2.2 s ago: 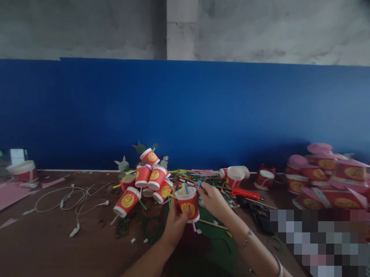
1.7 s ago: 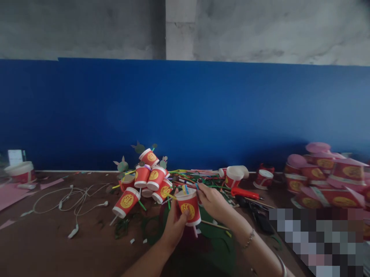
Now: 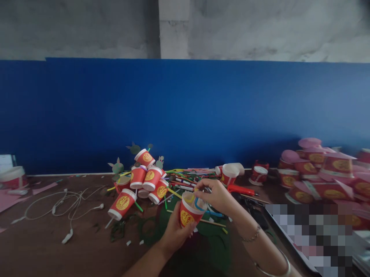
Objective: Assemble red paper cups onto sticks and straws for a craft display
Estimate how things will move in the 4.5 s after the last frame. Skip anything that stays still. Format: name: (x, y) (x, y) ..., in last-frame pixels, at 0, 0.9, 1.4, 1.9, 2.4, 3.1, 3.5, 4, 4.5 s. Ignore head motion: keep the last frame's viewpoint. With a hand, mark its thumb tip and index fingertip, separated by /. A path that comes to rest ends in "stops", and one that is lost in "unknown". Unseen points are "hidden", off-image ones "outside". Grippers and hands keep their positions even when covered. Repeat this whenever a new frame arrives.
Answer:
red paper cup with blue and yellow straws: (191, 210) (191, 210) (191, 210) (180, 201) (176, 199) (179, 203) (180, 205) (178, 208) (178, 208)
left hand: (196, 220)/(191, 203) (195, 219)/(190, 202) (195, 219)/(190, 202) (184, 207)/(177, 192) (183, 206)/(174, 191) (175, 189)/(176, 186) (177, 180)/(176, 182) (178, 182)/(176, 187) (177, 182)/(178, 185)
right hand: (195, 192)/(195, 193) (195, 190)/(195, 192) (194, 191)/(195, 193) (199, 177)/(195, 175) (177, 206)/(177, 195) (176, 211)/(175, 196) (177, 208)/(176, 195) (177, 211)/(176, 190) (187, 192)/(180, 186)

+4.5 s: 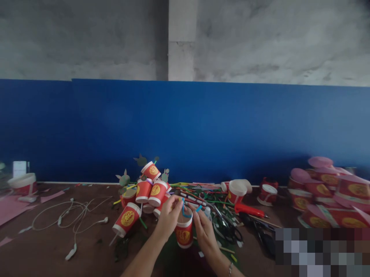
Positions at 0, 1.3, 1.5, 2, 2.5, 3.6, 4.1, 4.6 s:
red paper cup with blue and yellow straws: (184, 229) (185, 232) (185, 233) (183, 237) (187, 220) (188, 213) (190, 212) (191, 214)
left hand: (184, 200)/(185, 203) (186, 202)/(189, 204) (187, 203)/(190, 203) (187, 201)/(189, 200) (184, 201)/(183, 202) (195, 214)/(190, 200) (200, 224)/(194, 201) (201, 226)/(198, 207)
right hand: (193, 211)/(186, 204) (193, 212)/(191, 219) (192, 210)/(191, 219) (189, 210)/(186, 218) (197, 204)/(193, 209) (200, 199)/(196, 194) (200, 202)/(200, 199) (195, 209)/(194, 210)

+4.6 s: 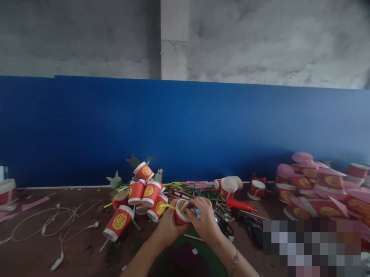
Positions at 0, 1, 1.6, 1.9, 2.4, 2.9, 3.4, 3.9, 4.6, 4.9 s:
red paper cup with blue and yellow straws: (183, 213) (177, 210) (177, 211) (176, 210) (179, 204) (161, 218) (143, 232) stops
wooden stick with yellow tip: (195, 238) (195, 238) (195, 238) (195, 238) (195, 238) (195, 238) (191, 239) (188, 236) (192, 222) (193, 226)
left hand: (193, 224)/(191, 206) (184, 208)/(180, 199) (185, 207)/(179, 199) (183, 206)/(177, 197) (162, 188)/(162, 202) (142, 183)/(144, 188) (152, 186)/(154, 189) (196, 265)/(199, 256) outside/(200, 257) outside/(193, 250)
right hand: (188, 208)/(187, 208) (195, 195)/(192, 198) (190, 199)/(187, 205) (187, 202)/(183, 205) (179, 211)/(178, 204) unknown

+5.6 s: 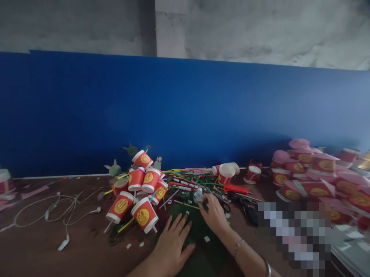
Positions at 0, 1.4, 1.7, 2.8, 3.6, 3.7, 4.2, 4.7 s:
small clear tape roll: hidden (197, 200) (198, 198) (195, 200) (178, 230) (175, 235) (175, 235) (174, 232)
small white glue bottle: (198, 195) (199, 185) hidden hidden hidden hidden hidden hidden
left hand: (192, 245)/(193, 223) (194, 247)/(194, 224) (193, 248)/(191, 220) (193, 250)/(189, 223) (161, 249)/(169, 222) (162, 247)/(167, 215) (171, 247)/(172, 218) (171, 244)/(176, 218)
right hand: (202, 203)/(201, 201) (200, 187)/(200, 184) (197, 199)/(199, 195) (192, 204)/(194, 197) (179, 240)/(176, 222) (177, 247)/(175, 219) (184, 218)/(184, 225) (187, 221)/(183, 223)

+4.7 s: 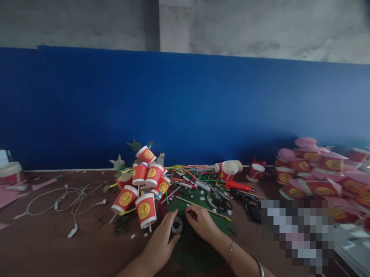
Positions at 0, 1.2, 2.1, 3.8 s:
left hand: (174, 236)/(179, 212) (180, 243)/(177, 206) (180, 239)/(176, 204) (170, 230)/(180, 211)
right hand: (189, 215)/(186, 218) (188, 194)/(183, 193) (182, 178)/(184, 174) (188, 183)/(188, 172)

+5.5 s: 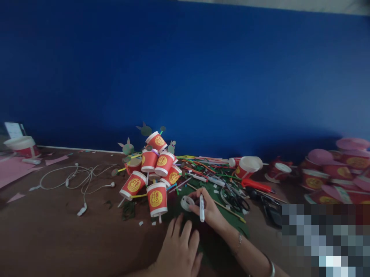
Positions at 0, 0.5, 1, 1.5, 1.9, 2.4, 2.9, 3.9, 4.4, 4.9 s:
small clear tape roll: (187, 203) (183, 214) (183, 214) (183, 214) (183, 215) (183, 215) (183, 214) (182, 214) (182, 215) hidden
white marker pen: (202, 209) (195, 221) (200, 216) (201, 212) (201, 213) (201, 213) (198, 191) (200, 195) (199, 195) (182, 201)
left hand: (202, 254)/(197, 233) (207, 263)/(198, 270) (193, 255)/(195, 242) (200, 269)/(195, 237) (200, 268)/(192, 234) (198, 263)/(191, 224) (198, 253)/(191, 223) (195, 253)/(190, 222) (194, 254)/(190, 222) (191, 245)/(194, 233)
right hand: (188, 206)/(198, 199) (188, 221)/(192, 207) (190, 216)/(195, 205) (192, 211)/(196, 203) (192, 213)/(195, 204) (189, 211)/(195, 204) (183, 197)/(185, 198) (188, 190)/(187, 192) (187, 190)/(186, 193) (175, 208)/(177, 210)

